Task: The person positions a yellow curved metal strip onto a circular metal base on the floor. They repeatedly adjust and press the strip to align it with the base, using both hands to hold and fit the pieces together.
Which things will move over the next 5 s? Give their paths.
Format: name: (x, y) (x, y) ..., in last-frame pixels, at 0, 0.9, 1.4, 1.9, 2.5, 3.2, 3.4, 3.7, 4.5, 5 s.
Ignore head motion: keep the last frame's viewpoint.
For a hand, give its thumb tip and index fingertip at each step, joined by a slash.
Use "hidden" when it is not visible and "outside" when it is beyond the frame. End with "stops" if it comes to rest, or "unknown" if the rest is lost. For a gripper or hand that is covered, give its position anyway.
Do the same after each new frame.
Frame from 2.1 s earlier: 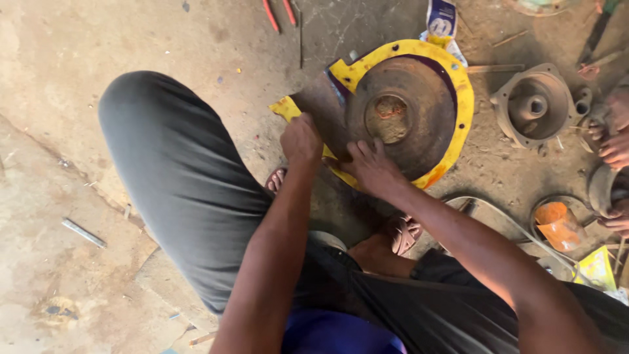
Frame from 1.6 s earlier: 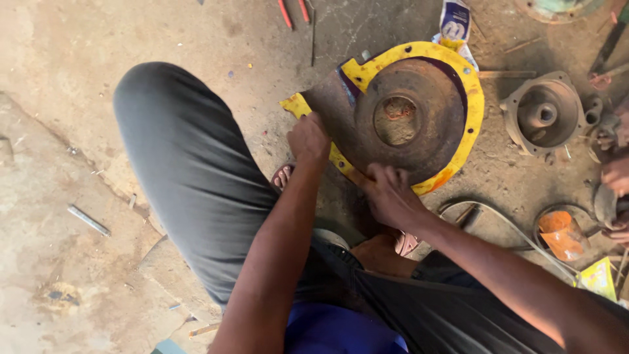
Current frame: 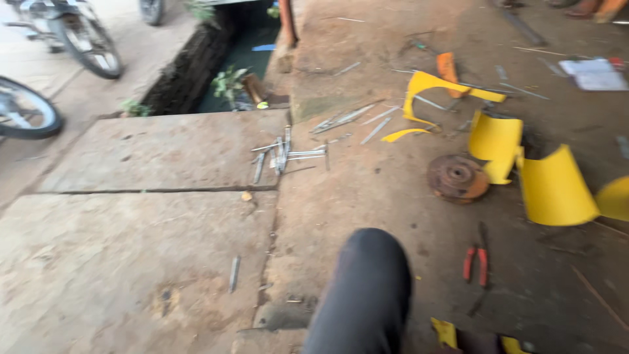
yellow curved gasket strip: (511, 345) outside outside outside outside outside outside outside outside outside
left hand: outside/(465, 345) outside outside outside outside/(450, 347) outside/(448, 353) outside/(489, 350) (508, 348)/(496, 340) (500, 345)/(489, 340) outside/(506, 352)
right hand: outside/(463, 340) outside/(456, 332) (472, 350)/(438, 328) (479, 353)/(454, 329) outside/(443, 346) outside outside outside/(550, 349) outside/(546, 353) outside/(538, 350)

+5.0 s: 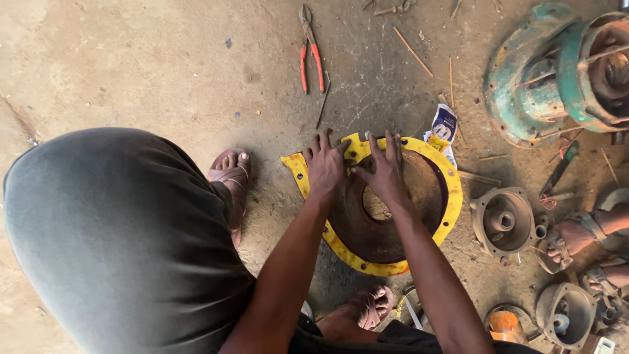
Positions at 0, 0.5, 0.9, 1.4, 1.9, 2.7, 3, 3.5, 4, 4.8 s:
yellow curved gasket strip: (454, 200) (454, 200) (453, 200) (454, 202) (452, 202) (450, 207) (450, 212) (450, 213) (449, 217) (445, 218)
left hand: (347, 168)/(347, 144) (343, 154)/(344, 145) (341, 158)/(346, 143) (348, 144)/(339, 155) (347, 153)/(338, 161) (342, 154)/(340, 150) (353, 154)/(353, 141) (365, 180)/(370, 149) (356, 162)/(359, 152) (360, 162)/(370, 147)
right hand: (352, 169)/(371, 129) (347, 185)/(365, 133) (353, 200)/(360, 142) (375, 178)/(362, 144) (363, 162)/(347, 132) (376, 157)/(401, 130) (366, 167)/(400, 128) (361, 177)/(386, 130) (378, 160)/(435, 134) (383, 167)/(426, 146)

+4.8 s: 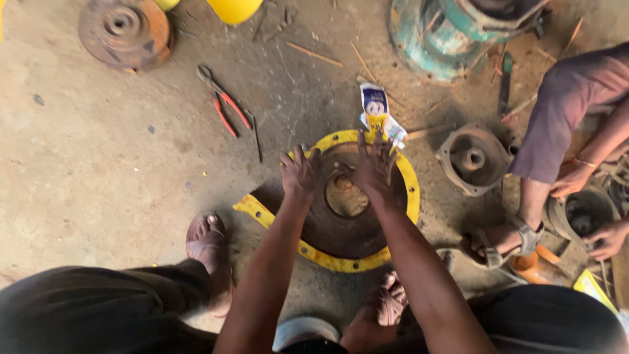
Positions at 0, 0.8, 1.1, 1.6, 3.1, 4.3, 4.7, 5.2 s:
left hand: (312, 168)/(315, 150) (313, 166)/(315, 154) (319, 175)/(316, 150) (315, 176)/(315, 158) (296, 178)/(282, 152) (288, 160)/(288, 157) (281, 153)/(282, 144) (290, 160)/(282, 153)
right hand: (332, 163)/(362, 126) (315, 169)/(343, 123) (319, 179)/(341, 127) (326, 193)/(310, 146) (320, 196)/(322, 153) (312, 217)/(294, 184) (332, 231)/(309, 203) (309, 216)/(293, 174)

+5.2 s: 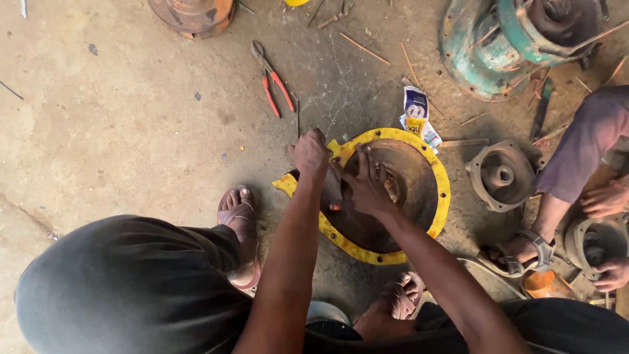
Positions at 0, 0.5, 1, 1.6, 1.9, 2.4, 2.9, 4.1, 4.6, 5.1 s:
yellow curved gasket strip: (441, 179) (442, 180) (444, 185) (444, 186) (445, 188) (444, 186) (444, 187) (444, 189) (443, 192) (443, 195)
left hand: (330, 147)/(322, 139) (331, 151)/(319, 135) (339, 153)/(338, 151) (343, 168)/(340, 161) (345, 163)/(341, 148) (345, 159)/(340, 156) (347, 157)/(343, 140) (342, 157)/(342, 141) (346, 160)/(343, 141) (349, 168)/(339, 143)
right hand: (338, 204)/(331, 161) (350, 153)/(367, 119) (377, 146)/(408, 122) (370, 161)/(409, 133) (374, 158)/(419, 141) (360, 146)/(389, 124) (376, 147)/(409, 127) (385, 154)/(437, 146) (383, 160)/(442, 154) (389, 159)/(450, 161)

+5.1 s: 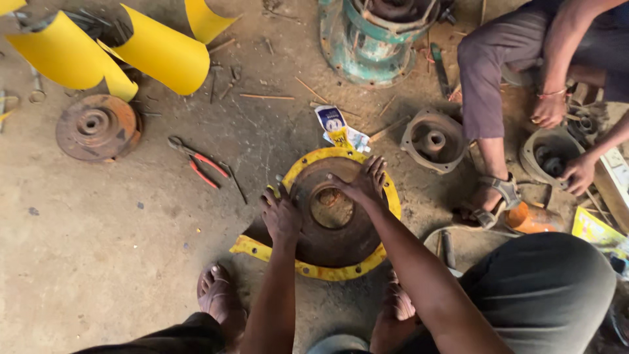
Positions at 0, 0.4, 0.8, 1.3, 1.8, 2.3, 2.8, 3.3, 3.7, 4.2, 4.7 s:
yellow curved gasket strip: (387, 183) (387, 189) (390, 190) (388, 194) (388, 196) (390, 200) (391, 199) (392, 196) (392, 193) (381, 171) (381, 173)
left hand: (297, 200)/(279, 183) (301, 197)/(277, 181) (364, 209)/(346, 182) (390, 224)/(379, 179) (386, 225)/(377, 181) (390, 223)/(378, 179) (391, 224)/(379, 180) (394, 227)/(379, 178) (395, 227)/(379, 176) (398, 203)/(389, 188) (392, 208)/(386, 191)
right hand: (324, 176)/(379, 151) (335, 185)/(366, 155) (429, 192)/(398, 160) (419, 205)/(388, 197) (412, 206)/(391, 182) (404, 204)/(390, 180) (419, 204)/(389, 180) (430, 219)/(396, 202) (417, 188)/(387, 182) (380, 143)/(353, 153) (366, 145)/(344, 159)

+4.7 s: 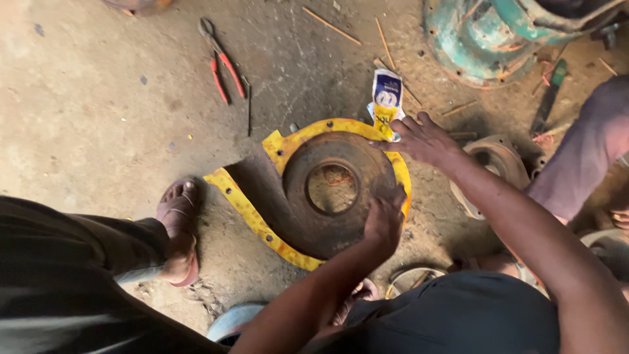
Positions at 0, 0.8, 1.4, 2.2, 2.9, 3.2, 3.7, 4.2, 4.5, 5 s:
yellow curved gasket strip: (403, 179) (404, 180) (406, 184) (406, 183) (404, 187) (405, 186) (409, 185) (408, 194) stops
left hand: (392, 220)/(396, 199) (387, 227)/(380, 219) (362, 234)/(360, 231) (320, 237)/(322, 229) (318, 219)/(317, 221) (314, 220)/(312, 218) (319, 222)/(318, 221) (337, 247)/(337, 243) (340, 231)/(337, 227) (335, 227)/(333, 221)
right hand: (405, 141)/(373, 143) (428, 239)/(395, 219) (401, 285)/(380, 246) (363, 279)/(377, 237) (321, 287)/(333, 252) (315, 296)/(322, 260) (360, 304)/(361, 272) (446, 288)/(435, 269) (365, 269)/(364, 269) (310, 282)/(308, 279)

